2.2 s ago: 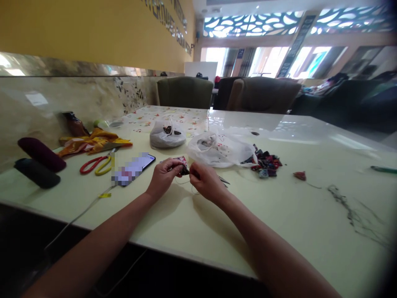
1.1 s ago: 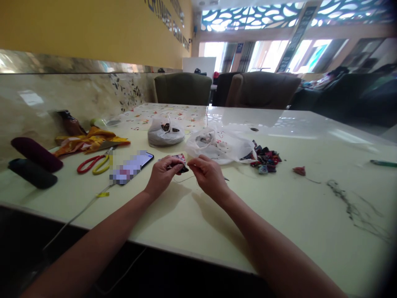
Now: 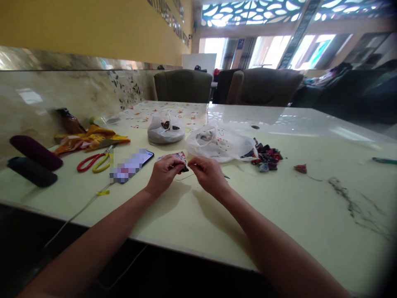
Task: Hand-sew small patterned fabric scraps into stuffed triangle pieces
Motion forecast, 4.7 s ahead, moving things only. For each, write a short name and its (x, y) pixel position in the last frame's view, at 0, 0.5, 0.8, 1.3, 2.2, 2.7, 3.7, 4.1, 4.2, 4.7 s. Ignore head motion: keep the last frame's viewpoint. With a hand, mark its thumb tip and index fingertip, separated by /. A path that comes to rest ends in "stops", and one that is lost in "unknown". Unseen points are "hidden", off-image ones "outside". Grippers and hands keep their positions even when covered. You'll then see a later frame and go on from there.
small dark patterned fabric pouch: (184, 169) (184, 170) (181, 165) (184, 166) (186, 171) (183, 169) (171, 171) (173, 169) stops
sewing needle with dark thread: (187, 165) (188, 167) (189, 170) (186, 179) (187, 186) (187, 186) (176, 172) (178, 167) (193, 157) (195, 182)
left hand: (184, 165)/(186, 165) (187, 165)/(185, 166) (182, 160)/(180, 161) (183, 162)/(181, 163) (185, 162)/(183, 168) (181, 158)/(182, 163) (168, 152)/(177, 164) (171, 152)/(178, 167) (172, 151)/(178, 167) (176, 153)/(180, 166)
right hand: (191, 165)/(188, 169) (188, 166)/(189, 168) (190, 168)/(189, 172) (185, 169)/(185, 168) (184, 167)/(187, 174) (182, 174)/(183, 176) (181, 177)/(173, 172) (184, 172)/(176, 167) (198, 158)/(192, 156) (198, 164)/(195, 155)

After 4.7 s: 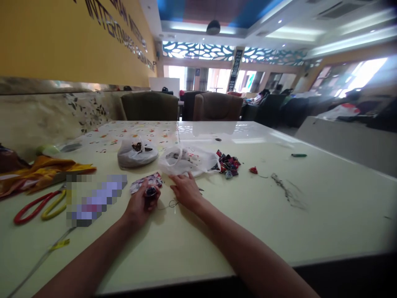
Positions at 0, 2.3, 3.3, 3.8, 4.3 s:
small dark patterned fabric pouch: (151, 195) (170, 183) stops
small tuft of white stuffing: hidden hidden hidden (194, 166) (200, 158)
left hand: (151, 178)/(156, 191) (171, 168)/(173, 175) (169, 167)/(177, 171) stops
right hand: (174, 184)/(171, 176) (186, 157)/(181, 155) (196, 165)/(195, 166) (197, 167)/(194, 168) (200, 158)/(198, 159)

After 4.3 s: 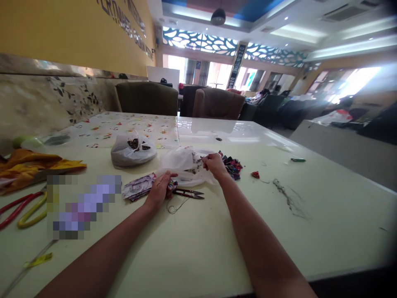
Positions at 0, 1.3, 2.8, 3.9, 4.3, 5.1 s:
small tuft of white stuffing: (202, 160) (193, 172) (177, 183) stops
left hand: (171, 170)/(178, 175) (183, 179)/(183, 175) (159, 167)/(169, 179) (167, 168)/(174, 177) (166, 167)/(174, 181) (168, 168)/(173, 182)
right hand: (202, 159)/(199, 160) (194, 169)/(197, 168) (179, 181)/(182, 181) (181, 180)/(178, 184) (183, 178)/(182, 180) (179, 182)/(174, 180)

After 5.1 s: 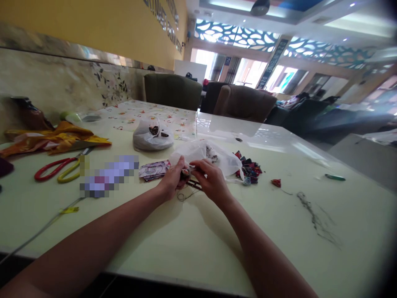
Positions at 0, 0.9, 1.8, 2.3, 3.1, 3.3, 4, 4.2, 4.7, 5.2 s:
small dark patterned fabric pouch: (185, 174) (184, 174) (184, 176) (187, 178) (195, 172) (197, 173) (194, 172) (196, 172) (197, 172) (194, 172)
left hand: (185, 155)/(187, 170) (182, 156)/(187, 171) (183, 156)/(187, 172) (189, 159)/(191, 175) (195, 172)/(193, 174) (197, 176)/(195, 178) (197, 173)/(193, 174) (197, 172)/(193, 173) (199, 175)/(195, 175) (195, 164)/(194, 167)
right hand: (194, 171)/(189, 167) (194, 171)/(192, 173) (191, 174)/(185, 173) (194, 174)/(190, 174) (199, 170)/(203, 173) (201, 172)/(204, 173) (198, 171)/(197, 171) (198, 170)/(200, 171) (199, 172)/(201, 173) (199, 171)/(203, 173)

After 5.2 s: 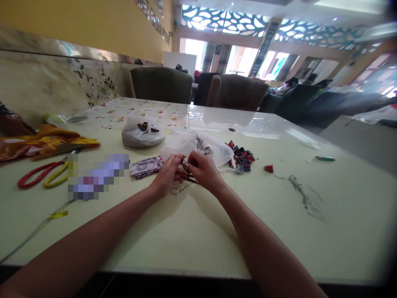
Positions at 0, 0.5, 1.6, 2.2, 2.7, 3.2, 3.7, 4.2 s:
small dark patterned fabric pouch: (184, 165) (176, 164) (178, 168) (176, 166) (178, 169) (177, 169) (177, 171) (180, 174)
large white plastic bag of stuffing: (198, 149) (198, 149) (198, 149) (196, 151) (194, 153) (189, 151) (194, 148) (194, 148)
left hand: (185, 157)/(185, 160) (172, 154)/(179, 158) (175, 156)/(184, 158) (179, 157)/(180, 160) (180, 157)/(181, 163) (179, 156)/(180, 163) (180, 159)/(181, 165) (184, 160)/(183, 168)
right hand: (189, 163)/(193, 165) (184, 166)/(179, 166) (181, 175)/(176, 175) (209, 161)/(204, 163) (203, 158)/(202, 151) (194, 142)/(193, 146) (155, 145)/(152, 144) (154, 150)/(152, 152)

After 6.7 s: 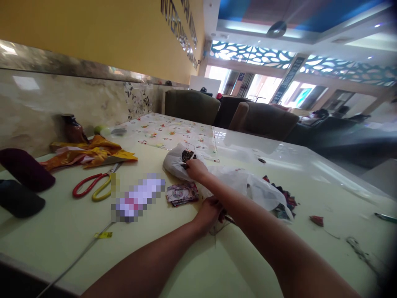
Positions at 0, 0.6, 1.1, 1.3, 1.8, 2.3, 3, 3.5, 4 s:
left hand: (227, 203)/(225, 210) (227, 203)/(227, 208) (230, 197)/(228, 207) (228, 200)/(228, 207) (229, 198)/(228, 207) (230, 197)/(227, 207) (221, 192)/(226, 200) (231, 199)/(230, 211) (229, 199)/(229, 212)
right hand: (188, 169)/(186, 169) (188, 169)/(185, 169) (195, 165)/(192, 165) (192, 168)/(188, 166) (192, 161)/(190, 160) (195, 159)/(193, 159) (237, 200)/(236, 199) (238, 209)/(235, 207) (241, 211)/(237, 212)

